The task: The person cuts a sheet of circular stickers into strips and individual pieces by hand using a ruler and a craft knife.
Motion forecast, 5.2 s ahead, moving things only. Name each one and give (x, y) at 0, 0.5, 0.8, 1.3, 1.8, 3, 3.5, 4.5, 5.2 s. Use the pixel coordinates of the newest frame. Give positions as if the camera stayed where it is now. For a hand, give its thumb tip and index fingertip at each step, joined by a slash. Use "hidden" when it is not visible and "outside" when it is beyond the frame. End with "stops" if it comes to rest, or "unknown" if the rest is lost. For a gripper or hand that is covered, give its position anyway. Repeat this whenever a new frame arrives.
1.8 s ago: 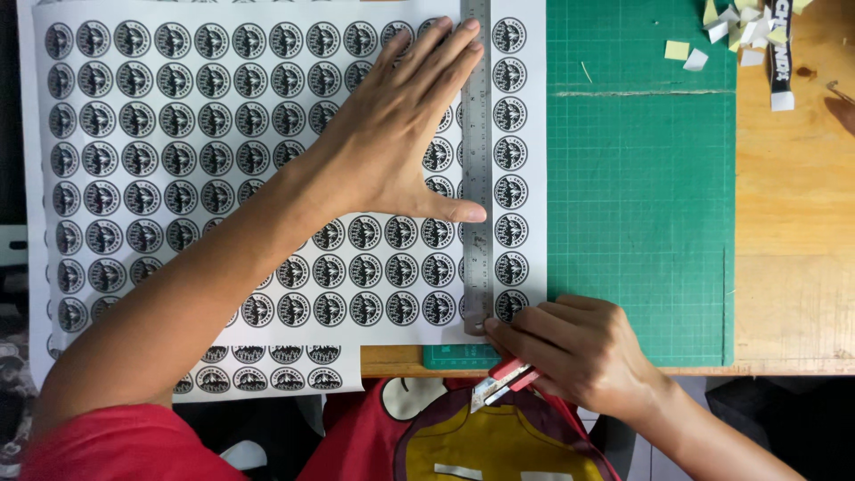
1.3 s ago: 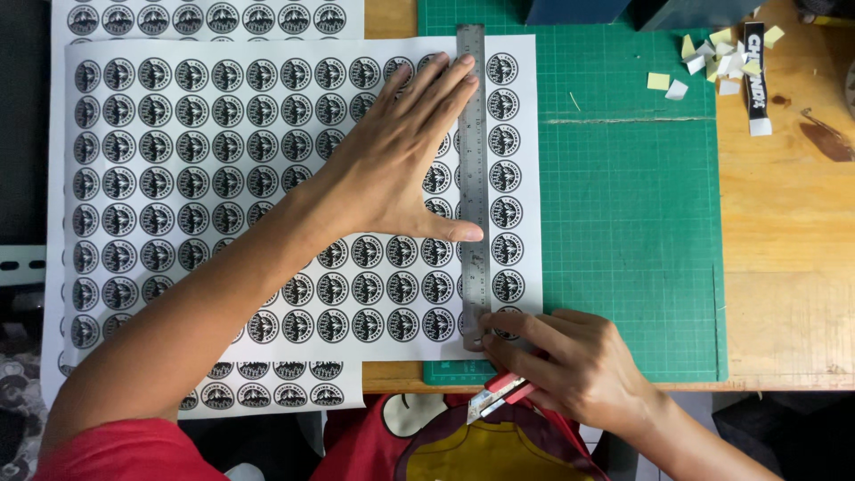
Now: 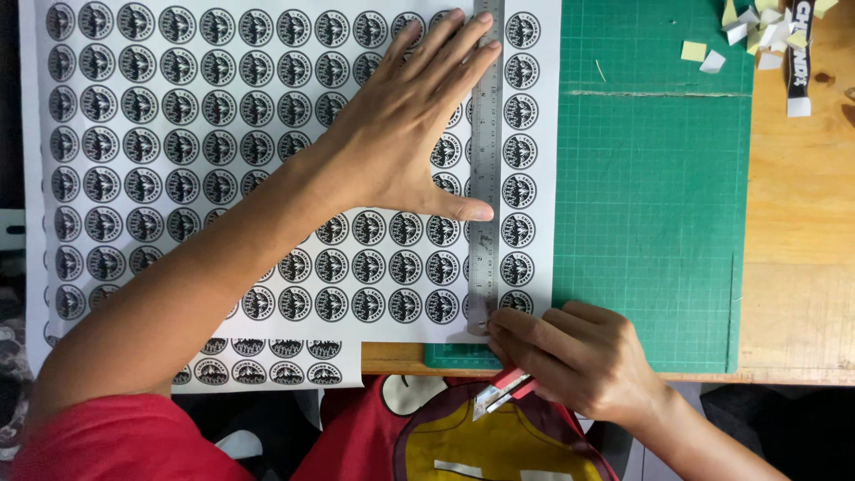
red craft knife: (513, 383) (515, 383) (516, 382) (515, 383) (517, 383) (528, 290) (528, 294) (594, 20) outside
right hand: (502, 348)/(504, 338) (510, 351)/(503, 335) (510, 353)/(500, 336) (510, 351)/(502, 334) (514, 354)/(502, 334) (492, 323)/(529, 285) (494, 326)/(523, 288) (562, 31)/(560, 27) (513, 12)/(539, 7)

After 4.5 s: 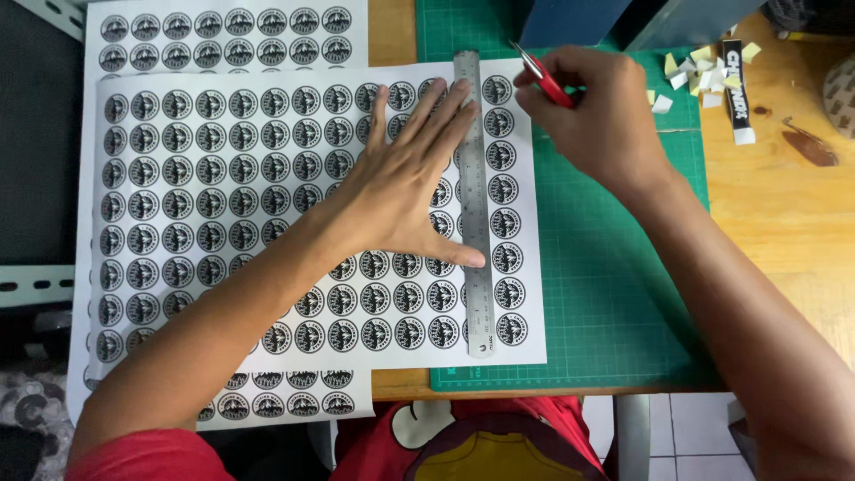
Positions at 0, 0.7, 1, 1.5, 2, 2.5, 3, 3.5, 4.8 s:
red craft knife: (549, 83) (504, 65) (502, 61) (498, 60) (504, 65) (504, 63) (515, 182) (507, 273) (527, 89)
right hand: (524, 93)/(522, 90) (487, 77)/(508, 71) (487, 70)/(508, 70) (489, 73)/(511, 71) (485, 68)/(518, 53) (486, 66)/(518, 53) (485, 212)/(488, 163) (479, 326)/(504, 249) (518, 114)/(525, 84)

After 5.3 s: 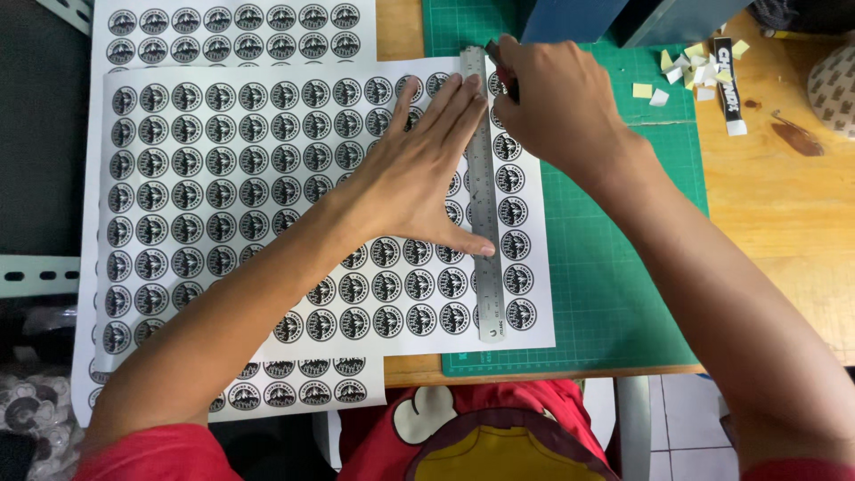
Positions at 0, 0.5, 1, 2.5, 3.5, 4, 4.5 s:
red craft knife: (509, 77) (507, 86) (510, 90) (510, 139) (517, 154) (514, 154) (504, 191)
right hand: (520, 94)/(518, 86) (517, 103)/(519, 94) (514, 103)/(520, 95) (520, 157)/(513, 141) (534, 177)/(539, 172) (530, 173)/(533, 165) (515, 207)/(516, 197)

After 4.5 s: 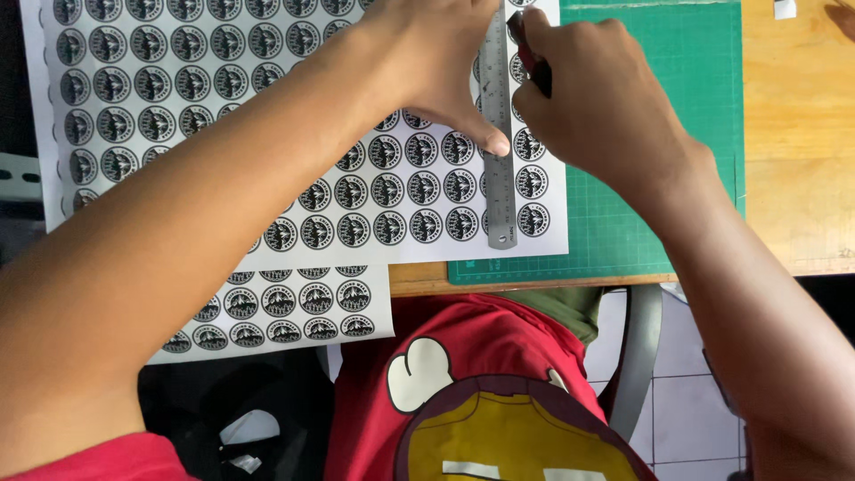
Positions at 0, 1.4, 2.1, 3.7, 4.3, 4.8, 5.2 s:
steel ruler: (496, 91) (500, 79) (502, 88) (497, 109) (501, 118) (505, 130) (515, 123)
red craft knife: (534, 64) (538, 67) (539, 140) (529, 196) (533, 216) (537, 245) (540, 252)
left hand: (499, 149)/(482, 33) (504, 140)/outside (509, 147)/(486, 43) (500, 144)/(488, 94) unknown
right hand: (546, 85)/(548, 72) (540, 96)/(555, 90) (546, 163)/(545, 150) (539, 218)/(523, 161) (545, 241)/(528, 189) (546, 262)/(535, 185) (550, 269)/(540, 189)

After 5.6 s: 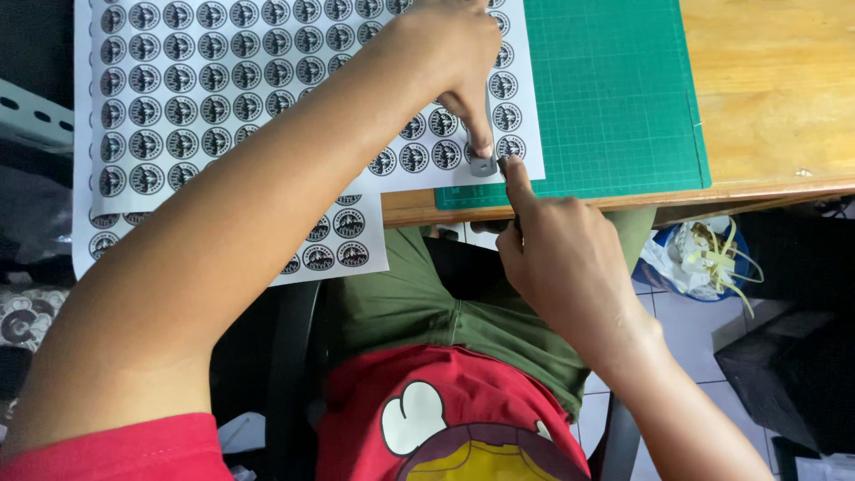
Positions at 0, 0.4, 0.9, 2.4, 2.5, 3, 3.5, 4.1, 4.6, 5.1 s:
steel ruler: (484, 100) (481, 105) (484, 111) (470, 36) (470, 38) (470, 30) (464, 34) (450, 36) stops
red craft knife: (514, 214) (508, 225) (511, 233) hidden hidden hidden outside stops
strip of round stickers: hidden hidden hidden (503, 43) (503, 43) (503, 43) (503, 36) (501, 36) (500, 25) (501, 34)
left hand: (492, 165)/(450, 93) (486, 159)/(464, 81) (488, 158)/(459, 86) outside outside outside outside outside stops
right hand: (522, 231)/(512, 160) (518, 249)/(512, 174) (519, 261)/(516, 187) outside outside outside outside outside outside outside

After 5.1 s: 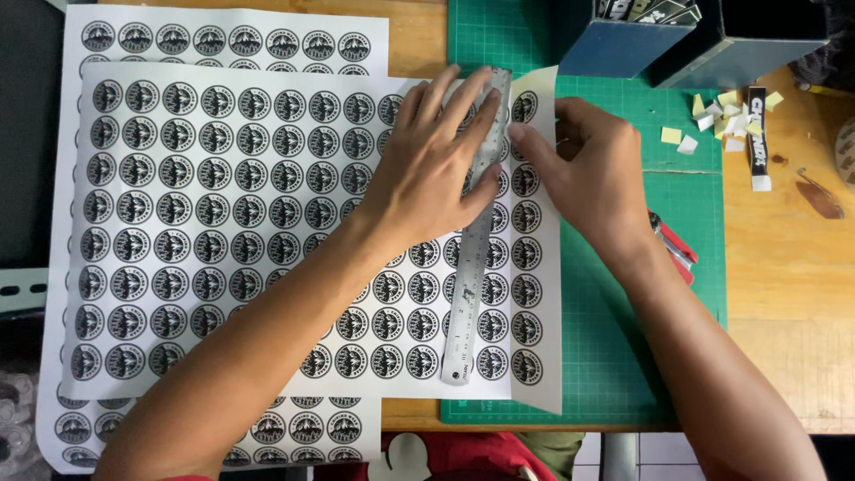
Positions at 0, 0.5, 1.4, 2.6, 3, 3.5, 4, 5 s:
left hand: (499, 166)/(498, 94) (501, 164)/(501, 94) (505, 175)/(503, 94) (509, 184)/(503, 94) (509, 186)/(502, 94) (509, 185)/(504, 96) (511, 185)/(504, 92) (520, 195)/(503, 93)
right hand: (517, 125)/(536, 128) (531, 125)/(570, 154) (516, 176)/(552, 207) (511, 193)/(572, 219) (511, 192)/(573, 215) (512, 191)/(578, 215) (513, 190)/(585, 212) (525, 205)/(536, 235)

